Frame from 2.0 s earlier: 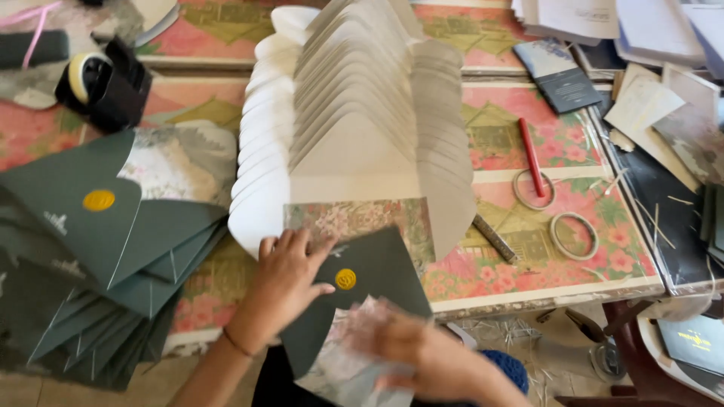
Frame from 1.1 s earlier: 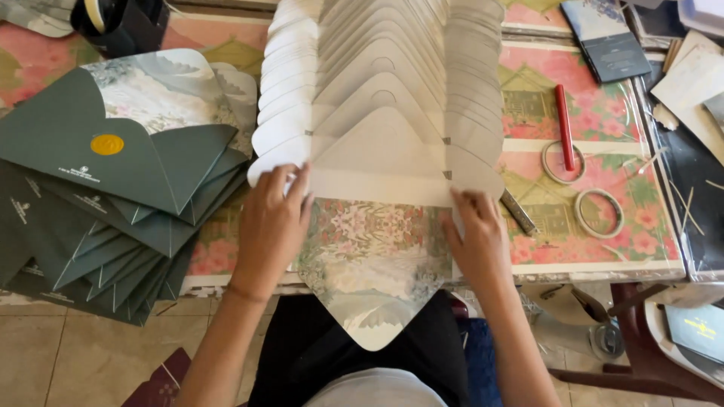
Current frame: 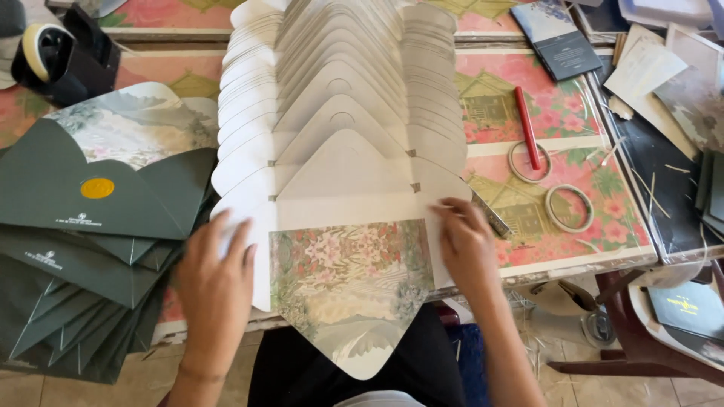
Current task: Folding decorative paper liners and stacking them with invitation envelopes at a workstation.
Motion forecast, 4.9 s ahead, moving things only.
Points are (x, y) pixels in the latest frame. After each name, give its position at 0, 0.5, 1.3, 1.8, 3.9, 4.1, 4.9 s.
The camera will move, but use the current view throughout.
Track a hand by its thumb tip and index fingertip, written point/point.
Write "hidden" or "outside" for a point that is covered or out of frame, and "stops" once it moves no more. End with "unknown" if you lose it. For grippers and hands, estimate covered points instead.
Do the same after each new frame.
dark green envelope with floral liner and gold seal: (351, 246) (348, 249) (356, 250) (360, 249) (29, 212) (45, 217) (45, 217)
dark green envelope with floral liner and gold seal: hidden hidden hidden hidden (361, 227) (354, 237) (355, 247)
left hand: (254, 246)/(245, 222) (287, 267)/(277, 241) (293, 281)/(296, 237) (299, 272)/(307, 238) outside (269, 232)/(254, 196) (282, 229)/(278, 206)
right hand: (453, 228)/(438, 207) (412, 250)/(406, 222) (417, 291)/(398, 225) (412, 236)/(401, 177) (396, 284)/(374, 275) (420, 235)/(419, 207) (421, 212)/(424, 194)

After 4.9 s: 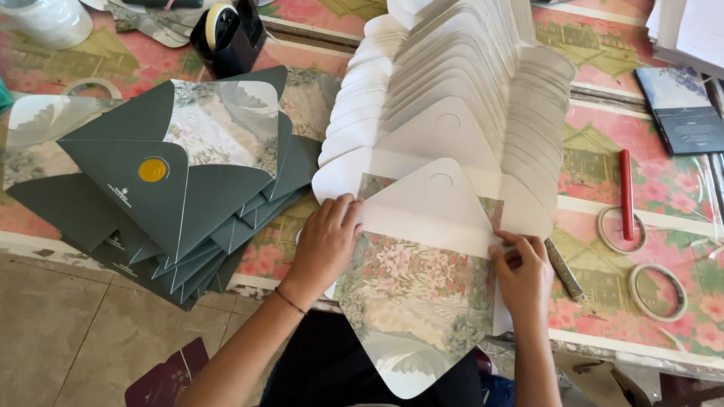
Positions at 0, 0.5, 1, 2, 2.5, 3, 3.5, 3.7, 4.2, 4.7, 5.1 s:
dark green envelope with floral liner and gold seal: (419, 266) (421, 267) (423, 270) (422, 271) (426, 262) (424, 257) (423, 265) (427, 259) (408, 238) (201, 169) (208, 178)
dark green envelope with floral liner and gold seal: (436, 141) (436, 141) (436, 141) (436, 141) (436, 141) (436, 141) (436, 141) (436, 141) (436, 141) (424, 257) (424, 262)
left hand: (357, 228)/(361, 206) (346, 237)/(353, 212) (353, 282)/(369, 248) (364, 293)/(381, 239) (368, 252)/(358, 220) (376, 244)/(398, 185) (382, 250)/(409, 223) (400, 250)/(413, 221) (352, 230)/(347, 217) (219, 198)/(183, 177) (357, 212)/(357, 188)
right hand: (491, 251)/(499, 234) (506, 264)/(502, 248) (491, 298)/(485, 267) (474, 323)/(471, 256) (485, 263)/(491, 205) (485, 259)/(467, 244) (468, 269)/(436, 240) (421, 315)/(414, 264) (495, 288)/(481, 258) (446, 341)/(438, 306) (488, 251)/(496, 230)

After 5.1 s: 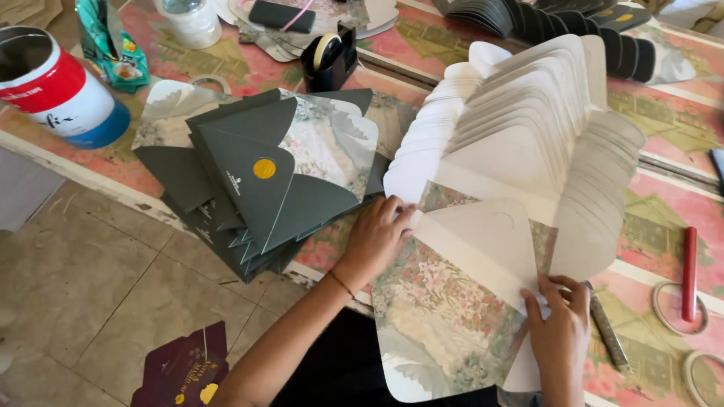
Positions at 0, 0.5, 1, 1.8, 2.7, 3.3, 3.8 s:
dark green envelope with floral liner and gold seal: (458, 294) (454, 297) (453, 291) (493, 262) (500, 257) (494, 272) (510, 268)
left hand: (408, 229)/(413, 206) (393, 226)/(425, 214) (403, 229)/(424, 214) (393, 275)/(407, 250) (395, 297)/(425, 248) (414, 270)/(408, 239) (417, 269)/(466, 236)
right hand: (529, 296)/(540, 277) (537, 303)/(543, 298) (536, 306)/(538, 301) (508, 351)/(520, 313) (490, 351)/(514, 287) (506, 306)/(530, 257) (521, 302)/(490, 267)

